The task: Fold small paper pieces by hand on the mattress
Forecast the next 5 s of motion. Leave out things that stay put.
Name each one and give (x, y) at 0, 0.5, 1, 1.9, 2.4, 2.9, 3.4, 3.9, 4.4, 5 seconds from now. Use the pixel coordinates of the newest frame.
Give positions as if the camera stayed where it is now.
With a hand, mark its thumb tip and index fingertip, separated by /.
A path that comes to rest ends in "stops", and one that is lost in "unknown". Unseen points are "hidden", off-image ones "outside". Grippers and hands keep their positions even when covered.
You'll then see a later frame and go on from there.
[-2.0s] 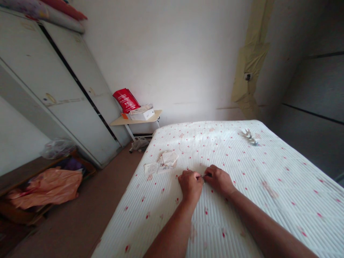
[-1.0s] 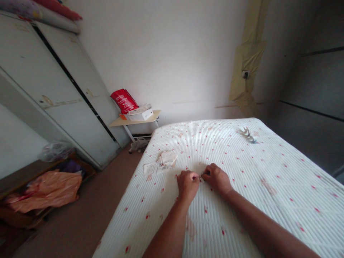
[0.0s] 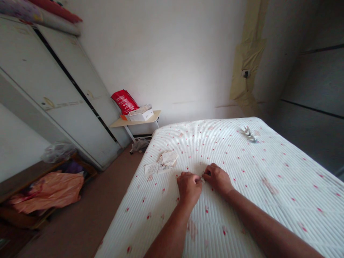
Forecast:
left hand: (198, 181)/(201, 180) (199, 177)/(200, 179) (201, 179)/(202, 178) (199, 187)/(204, 180) (202, 186)/(205, 179) (202, 186)/(204, 181) (202, 186)/(204, 179) (202, 184)/(205, 180) (202, 185)/(205, 179) (200, 186)/(204, 178)

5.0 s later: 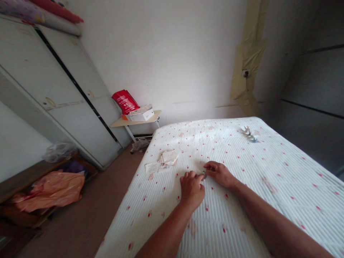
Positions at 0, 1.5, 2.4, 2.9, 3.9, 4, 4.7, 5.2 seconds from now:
right hand: (207, 171)/(204, 169) (211, 185)/(204, 188) (207, 172)/(206, 173) (206, 171)/(207, 170) (205, 169)/(208, 168) (205, 167)/(208, 167) (205, 169)/(208, 168) (207, 173)/(209, 170)

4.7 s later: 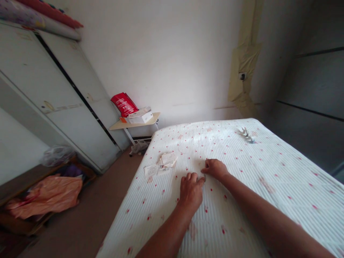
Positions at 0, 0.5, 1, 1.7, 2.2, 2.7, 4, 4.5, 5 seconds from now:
small folded white paper piece: (203, 176) (203, 177) (203, 176) (201, 177) (198, 169) (201, 172) (198, 173) (198, 173) (199, 176)
left hand: (201, 184)/(205, 179) (200, 184)/(206, 178) (200, 184)/(206, 179) (202, 182)/(201, 179) (196, 172)/(197, 171) (202, 176)/(203, 177) (196, 174)/(196, 171) (195, 174)/(194, 169) (196, 175)/(197, 173)
right hand: (204, 171)/(207, 169) (206, 174)/(208, 172) (206, 165)/(209, 168) (211, 171)/(206, 172) (207, 169)/(203, 167) (203, 171)/(205, 174) (203, 178)/(200, 174) stops

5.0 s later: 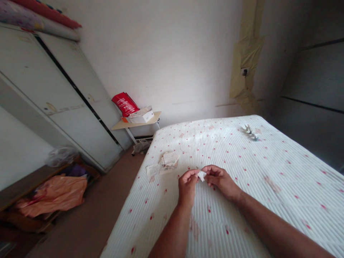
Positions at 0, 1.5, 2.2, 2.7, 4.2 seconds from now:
right hand: (205, 177)/(203, 173) (206, 179)/(204, 178) (207, 180)/(205, 181) (207, 175)/(205, 177) (206, 170)/(206, 176)

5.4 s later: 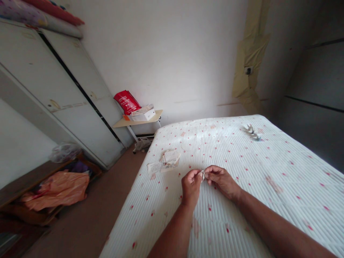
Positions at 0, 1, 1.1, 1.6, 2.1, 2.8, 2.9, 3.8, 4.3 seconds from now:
left hand: (202, 173)/(204, 173) (201, 178)/(204, 170) (201, 178)/(204, 171) (203, 179)/(206, 172) (204, 181)/(209, 174) (206, 179)/(205, 170) (207, 180)/(204, 173) (201, 172)/(201, 174) (202, 173)/(201, 176)

